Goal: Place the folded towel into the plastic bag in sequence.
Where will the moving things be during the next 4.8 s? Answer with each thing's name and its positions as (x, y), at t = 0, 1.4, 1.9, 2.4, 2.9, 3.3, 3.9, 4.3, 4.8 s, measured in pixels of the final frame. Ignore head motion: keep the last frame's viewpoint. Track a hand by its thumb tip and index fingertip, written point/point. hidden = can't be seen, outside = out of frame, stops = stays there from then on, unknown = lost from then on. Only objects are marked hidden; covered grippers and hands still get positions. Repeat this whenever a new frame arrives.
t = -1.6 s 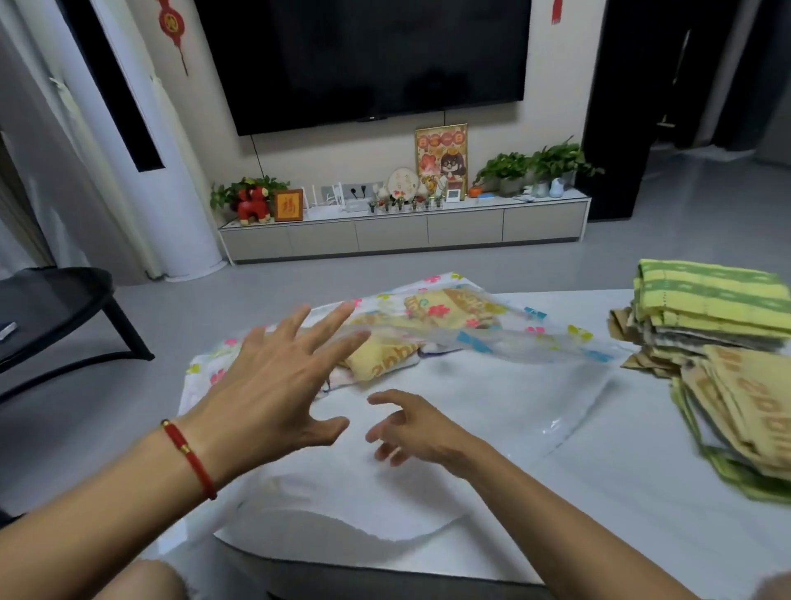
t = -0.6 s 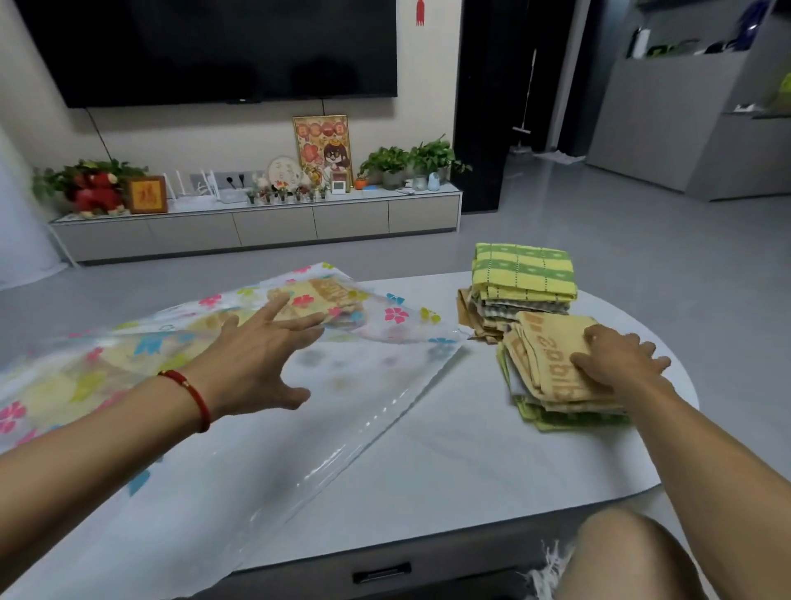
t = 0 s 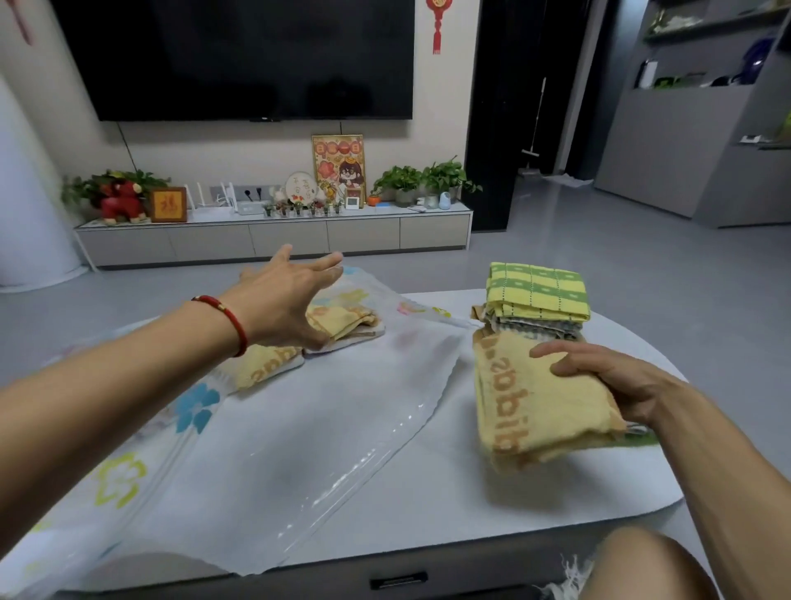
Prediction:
clear plastic bag with flower print: (235, 408) (242, 409) (259, 401) (264, 403) (249, 397) (255, 386) (256, 401) (259, 407) (243, 396)
yellow towel with orange lettering: (544, 396) (344, 375) stops
gray towel: hidden (577, 384) (576, 379) (567, 390) (371, 438) (382, 343) (386, 348) stops
green and yellow checked towel: (637, 437) (637, 437) (637, 437) (637, 437) (637, 437) (637, 437) (637, 437) (567, 402) (535, 413)
left hand: (331, 343)/(343, 264) (341, 349)/(351, 279) (342, 357)/(351, 294) (345, 354)/(350, 284) (335, 329)/(340, 250) (332, 321)/(338, 247) (345, 341)/(352, 276) (341, 355)/(350, 292) (312, 410)/(324, 341)
right hand: (552, 374)/(530, 358) (570, 362)/(562, 362) (591, 388)/(607, 354) (585, 386)/(584, 362) (396, 395)/(376, 371) (387, 355)/(399, 337) (463, 382)/(455, 381) (586, 402)/(618, 398) (553, 410)/(546, 391)

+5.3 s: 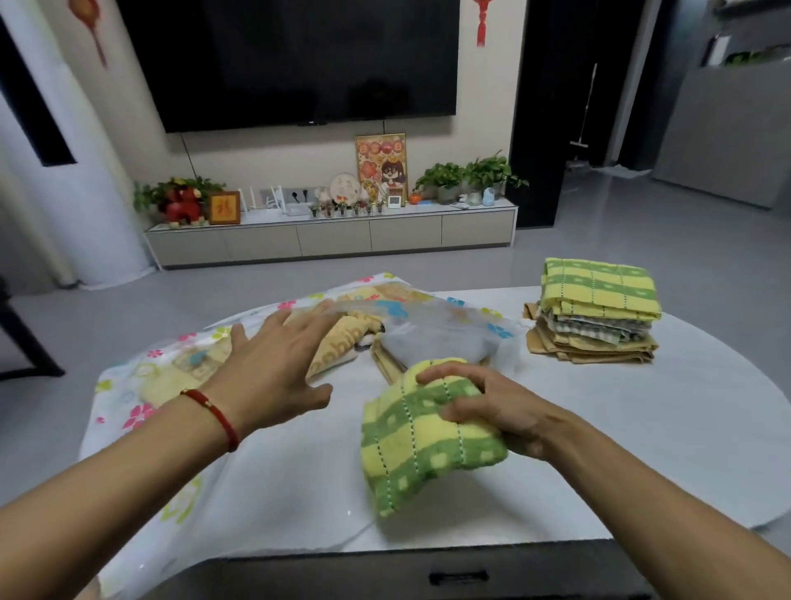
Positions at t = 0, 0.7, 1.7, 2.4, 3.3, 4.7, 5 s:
clear plastic bag with flower print: (297, 414) (299, 407) (372, 344) (348, 357) (281, 396) (331, 389) (367, 365)
green and yellow checked towel: (426, 435) (338, 401) (322, 425) stops
green and yellow checked towel: (599, 288) (599, 288) (593, 287) (591, 310) (334, 379) (346, 390) (346, 390)
left hand: (336, 387)/(344, 305) (340, 366)/(344, 288) (428, 309)/(431, 267) (412, 315)/(411, 296) (320, 323)/(325, 272) (411, 350)/(424, 304) (422, 331)/(430, 289)
right hand: (442, 420)/(421, 384) (378, 425)/(370, 407) (604, 289)/(627, 282) (620, 277)/(608, 266) (337, 399)/(350, 380) (604, 328)/(600, 332) (625, 298)/(628, 290)

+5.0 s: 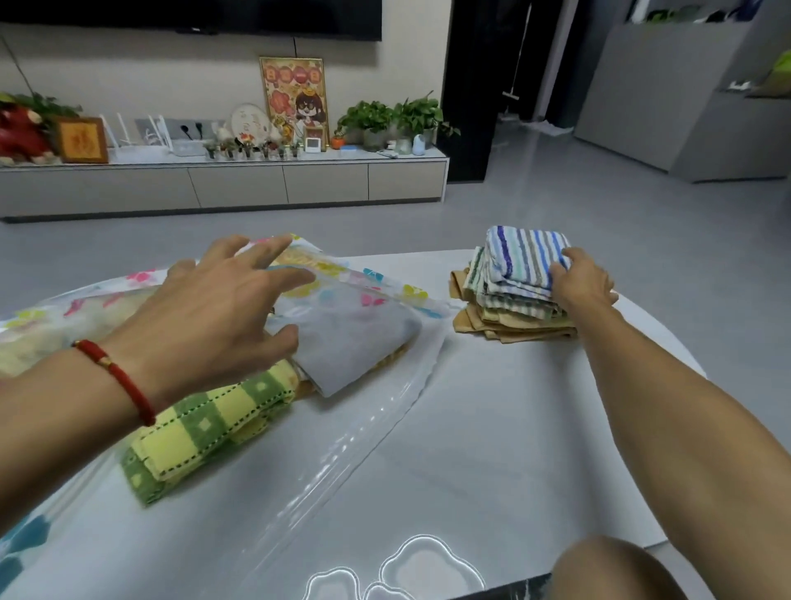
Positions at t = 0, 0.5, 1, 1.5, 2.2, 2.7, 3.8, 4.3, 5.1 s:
clear plastic bag with flower print: (210, 390) (181, 405) (20, 502) outside (26, 489) (105, 464) (146, 438) (35, 488) (60, 477)
blue and white striped towel: (529, 259) (516, 276) (276, 539) (17, 493) (58, 516) stops
green, black and white striped towel: (507, 294) (507, 294) (507, 294) (507, 294) (507, 294) (507, 294) (528, 314) (199, 499) (36, 508)
left hand: (301, 330)/(315, 265) (270, 338)/(273, 299) outside/(12, 390) outside outside/(24, 361) (270, 410)/(291, 330) (233, 386)/(233, 337) (12, 428)/(15, 324) (30, 422)/(44, 311)
right hand: (559, 267)/(562, 256) (533, 269)/(524, 250) (333, 509)/(299, 430) outside (125, 521)/(77, 504) (495, 346)/(478, 339) (555, 284)/(529, 269) (228, 464)/(174, 442) (27, 540)/(14, 495)

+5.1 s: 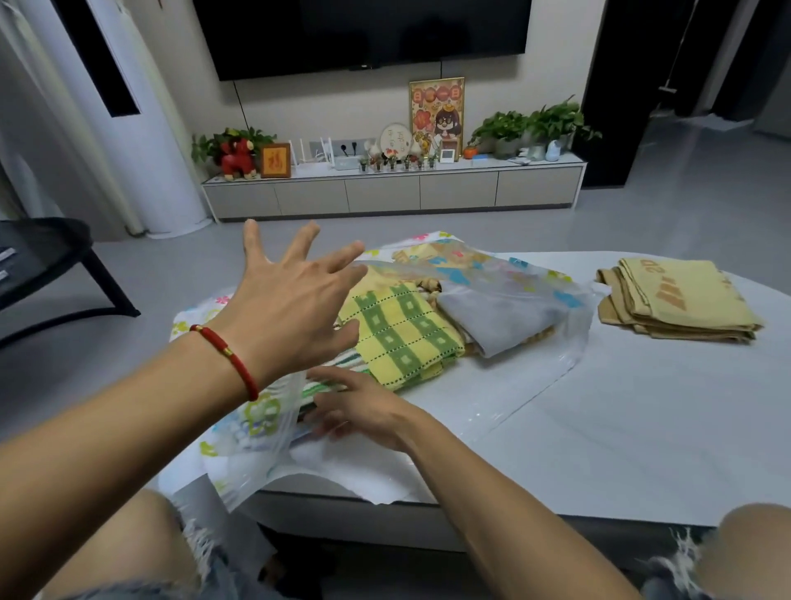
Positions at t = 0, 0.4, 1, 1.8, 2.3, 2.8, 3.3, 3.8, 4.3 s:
clear plastic bag with flower print: (371, 353) (370, 363) (410, 344) (422, 339) (371, 361) (373, 351) (378, 360) (436, 333) (433, 337)
green, black and white striped towel: (303, 393) (304, 377) stops
yellow towel with orange lettering: (686, 294) (686, 294) (682, 289) (688, 307) (547, 385) (441, 295) (470, 313) stops
plain mustard-brown towel: (674, 329) (674, 329) (674, 329) (674, 329) (674, 329) (674, 329) (674, 329) (663, 303) (669, 317)
left hand: (366, 317)/(366, 259) (428, 337)/(449, 277) (502, 340)/(503, 284) (496, 339)/(490, 284) (426, 324)/(432, 257) (433, 280)/(436, 215) (459, 304)/(458, 251) (536, 299)/(497, 268) (500, 311)/(499, 275)
right hand: (319, 401)/(307, 376) (474, 396)/(456, 386) (689, 298)/(696, 287) (709, 311)/(700, 278) (573, 361)/(538, 339) (431, 319)/(446, 301) (559, 357)/(545, 353) (704, 312)/(719, 302) (686, 328)/(703, 295)

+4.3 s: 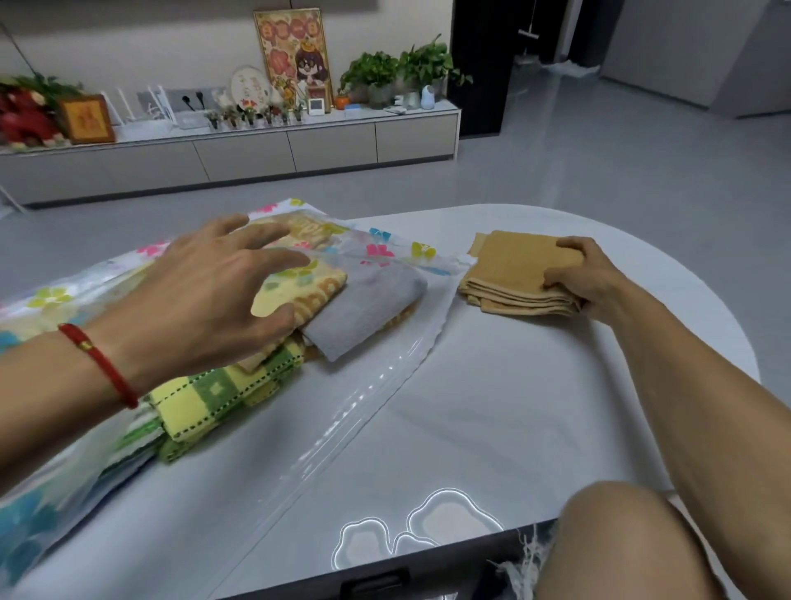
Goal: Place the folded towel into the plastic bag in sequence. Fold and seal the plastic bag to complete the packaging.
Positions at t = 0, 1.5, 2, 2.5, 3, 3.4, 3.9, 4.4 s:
clear plastic bag with flower print: (210, 365) (117, 404) (222, 375) (191, 382) (230, 361) (245, 359) (249, 362) (240, 363)
plain mustard-brown towel: (525, 272) (189, 329) stops
left hand: (304, 312)/(310, 258) (161, 422)/(188, 326) (202, 438)/(243, 380) (186, 564)/(176, 542) (564, 399)/(541, 359) (567, 395)/(558, 381) (507, 401)/(502, 402) (465, 424)/(459, 418)
right hand: (541, 282)/(554, 243) (359, 391)/(355, 366) (365, 469)/(370, 424) (525, 351)/(534, 341) (538, 371)/(536, 375) (536, 373)/(544, 375) (535, 366)/(539, 379) (535, 380)/(534, 381)

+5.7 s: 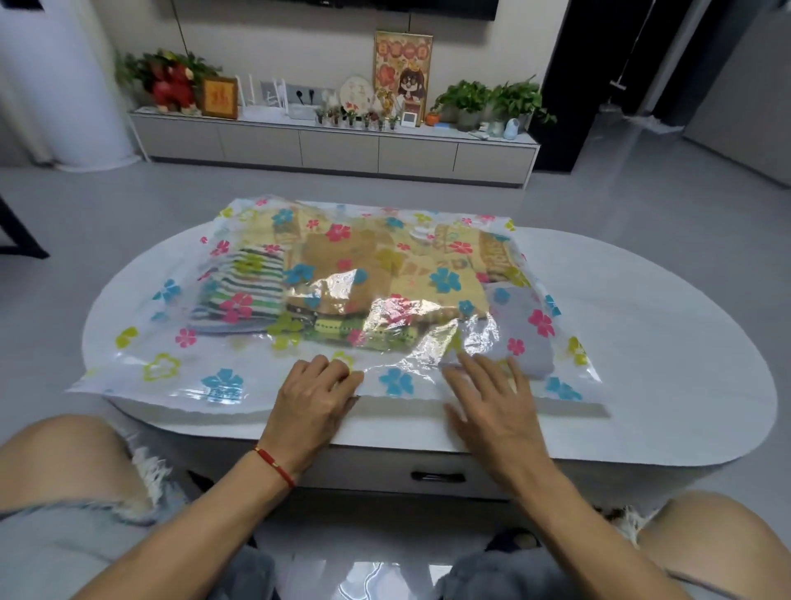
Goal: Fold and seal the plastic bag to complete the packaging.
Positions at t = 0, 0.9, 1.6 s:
clear plastic bag with flower print: (352, 303) (366, 312) (365, 308)
left hand: (352, 390)/(352, 378) (241, 405)/(245, 389) (85, 430)/(106, 407)
right hand: (461, 404)/(460, 371) (301, 416)/(299, 382) (259, 421)/(261, 389)

